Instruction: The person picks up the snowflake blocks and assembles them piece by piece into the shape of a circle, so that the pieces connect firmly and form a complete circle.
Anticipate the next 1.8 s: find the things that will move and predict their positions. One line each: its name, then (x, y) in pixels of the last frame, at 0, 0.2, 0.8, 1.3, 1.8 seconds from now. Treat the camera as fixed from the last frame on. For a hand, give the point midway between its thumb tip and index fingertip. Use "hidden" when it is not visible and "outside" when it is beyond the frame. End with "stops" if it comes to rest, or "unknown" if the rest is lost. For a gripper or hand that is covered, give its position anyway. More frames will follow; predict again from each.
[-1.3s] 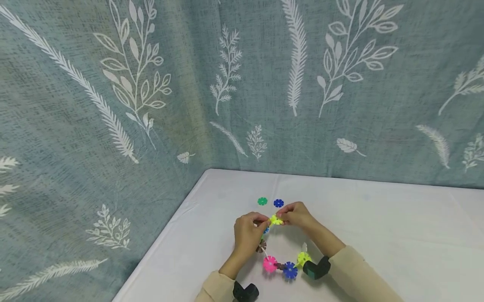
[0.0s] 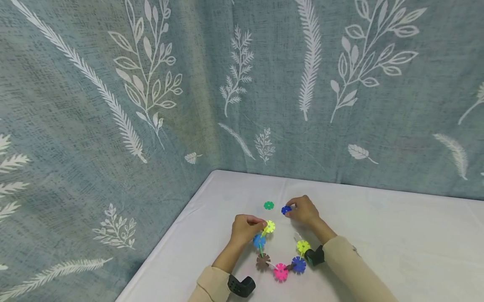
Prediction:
neon yellow snowflake block: (269, 226) (270, 227) (272, 226) (272, 234) (267, 238)
dark blue snowflake block: (287, 210) (289, 211) (280, 223) (278, 230) (274, 230)
right hand: (276, 208) (279, 208) (272, 220) (269, 227) (268, 222)

